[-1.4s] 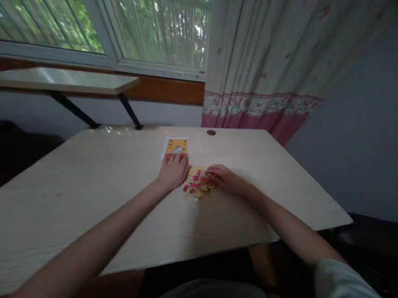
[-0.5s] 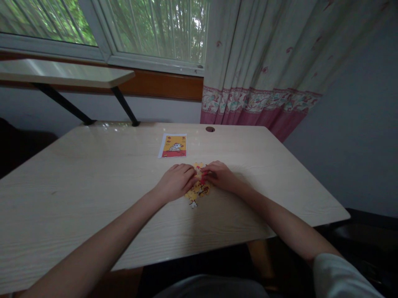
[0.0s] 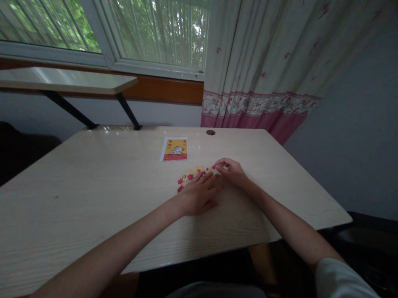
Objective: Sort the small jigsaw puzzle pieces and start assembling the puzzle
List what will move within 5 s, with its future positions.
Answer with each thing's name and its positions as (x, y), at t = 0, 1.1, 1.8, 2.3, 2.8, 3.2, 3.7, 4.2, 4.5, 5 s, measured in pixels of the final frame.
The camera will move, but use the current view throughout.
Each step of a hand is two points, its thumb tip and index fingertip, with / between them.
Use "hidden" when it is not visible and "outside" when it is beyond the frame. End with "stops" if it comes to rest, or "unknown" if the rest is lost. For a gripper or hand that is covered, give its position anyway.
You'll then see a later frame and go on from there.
pile of jigsaw pieces: (190, 177) (182, 175) (183, 187) stops
red jigsaw piece: (214, 167) (210, 169) (205, 172) (207, 170) (223, 156) (221, 156) (214, 160) (215, 154) (214, 157) (214, 158)
left hand: (217, 203)/(223, 188) (200, 183)/(201, 181) (201, 173)/(199, 170) (203, 177)/(202, 169) (200, 179)/(201, 170) (195, 177)/(197, 169) (183, 171)/(184, 171) stops
right hand: (216, 166)/(215, 166) (214, 168)/(212, 166) (209, 171)/(209, 170) (211, 170)/(210, 170) (227, 156)/(226, 156) (226, 158)/(225, 157) (217, 159)/(216, 160) (217, 154)/(217, 155) (217, 156)/(217, 156) (218, 158)/(217, 158)

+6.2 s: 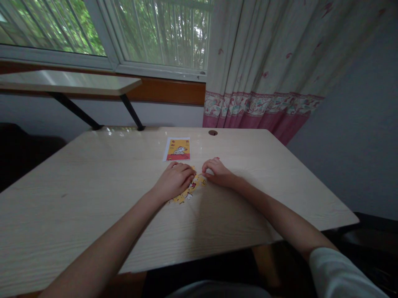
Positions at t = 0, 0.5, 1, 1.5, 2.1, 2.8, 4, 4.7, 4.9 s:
red jigsaw piece: (216, 158) (216, 158) (216, 158) (216, 158) (216, 158) (216, 158) (216, 158) (206, 163) (205, 162)
yellow jigsaw piece: (203, 172) (198, 173) (198, 170) (216, 152) (214, 153) (208, 144) (207, 142) (206, 145) (206, 145)
left hand: (194, 176)/(195, 176) (194, 174)/(195, 176) (195, 170)/(193, 174) (188, 170)/(188, 170) stops
right hand: (203, 175)/(203, 173) (200, 173)/(200, 170) (202, 171)/(202, 171) (220, 153)/(219, 152) (219, 154)/(217, 154) (210, 144)/(210, 144) (210, 142)/(209, 141) (209, 163)/(209, 163) (208, 162)/(208, 162)

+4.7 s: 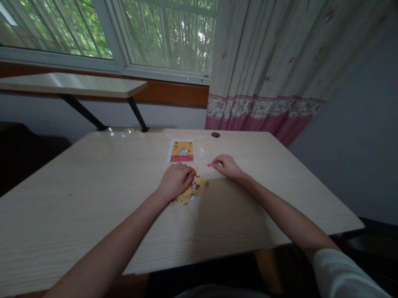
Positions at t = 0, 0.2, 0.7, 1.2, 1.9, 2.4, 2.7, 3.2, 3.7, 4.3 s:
yellow jigsaw piece: hidden hidden (198, 171) (204, 172) (204, 174) (204, 172) (204, 172) (226, 153) (226, 153) (222, 151)
left hand: (193, 174)/(193, 174) (192, 174)/(194, 174) (192, 173)/(192, 174) (193, 173)/(193, 173) (201, 176)/(201, 179) (200, 173)/(199, 175) (200, 173)/(200, 176) (189, 169)/(191, 171) stops
right hand: (212, 165)/(212, 165) (212, 164)/(212, 164) (203, 174)/(197, 169) (207, 175)/(202, 171) (205, 176)/(205, 174) (208, 171)/(206, 169) (207, 173)/(206, 172) (230, 154)/(228, 154) (230, 154)/(228, 153) (225, 151)/(224, 151)

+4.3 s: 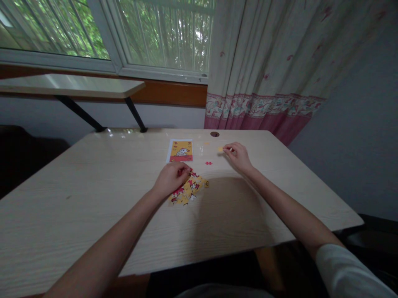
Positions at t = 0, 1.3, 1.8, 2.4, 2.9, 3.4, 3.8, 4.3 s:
yellow jigsaw piece: (221, 150) (202, 147) stops
left hand: (189, 171)/(190, 171) (187, 170)/(189, 172) (187, 170)/(189, 172) (187, 170)/(189, 171) (188, 170)/(190, 172) (192, 174)/(194, 176) (203, 181)/(204, 183) (202, 179)/(202, 181)
right hand: (224, 150)/(223, 150) (205, 146)/(202, 146) (214, 143)/(213, 142) (210, 145)/(208, 145) (204, 161)/(202, 162) (207, 187)/(204, 182) (206, 177)/(205, 172) (205, 182)/(205, 173)

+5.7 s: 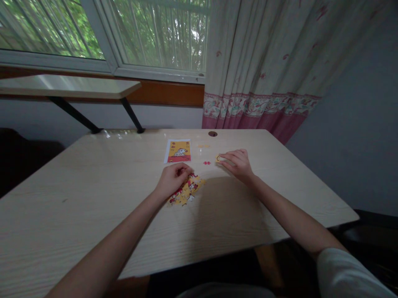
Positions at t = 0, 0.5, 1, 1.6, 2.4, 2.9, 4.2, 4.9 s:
yellow jigsaw piece with dark mark: (218, 158) (215, 150) (212, 146) stops
yellow jigsaw piece: hidden hidden hidden (201, 180) (201, 183) (199, 174) (215, 154) (202, 155)
left hand: (191, 170)/(192, 172) (190, 169)/(191, 172) (189, 169)/(190, 172) (188, 172)/(189, 174) (197, 183)/(196, 183) (197, 174)/(196, 178) (175, 169)/(174, 170) (174, 168)/(174, 169)
right hand: (219, 163)/(219, 157) (215, 150)/(215, 147) (213, 147)/(213, 145) (205, 183)/(202, 180) (207, 184)/(204, 183) (201, 179)/(200, 174) (218, 157)/(216, 152) (204, 155)/(201, 157)

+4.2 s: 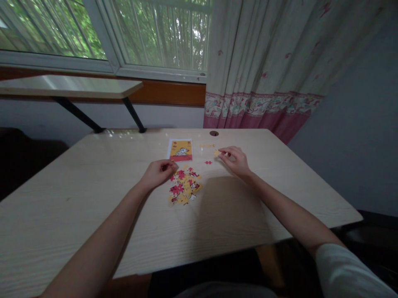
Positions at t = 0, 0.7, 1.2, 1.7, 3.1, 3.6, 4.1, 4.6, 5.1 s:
red jigsaw piece: (208, 162) (208, 162) (208, 162) hidden (225, 167) (221, 165) (224, 162) stops
yellow jigsaw piece: (216, 153) (203, 155) (203, 158) (209, 164) (220, 164) (222, 161) stops
right hand: (219, 156)/(218, 151) (206, 155)/(202, 156) (204, 159)/(202, 159) (210, 166)/(208, 165) (226, 167)/(226, 168) (221, 166)/(218, 166) (223, 163)/(221, 164) (225, 164)/(223, 165) (209, 179)/(204, 178)

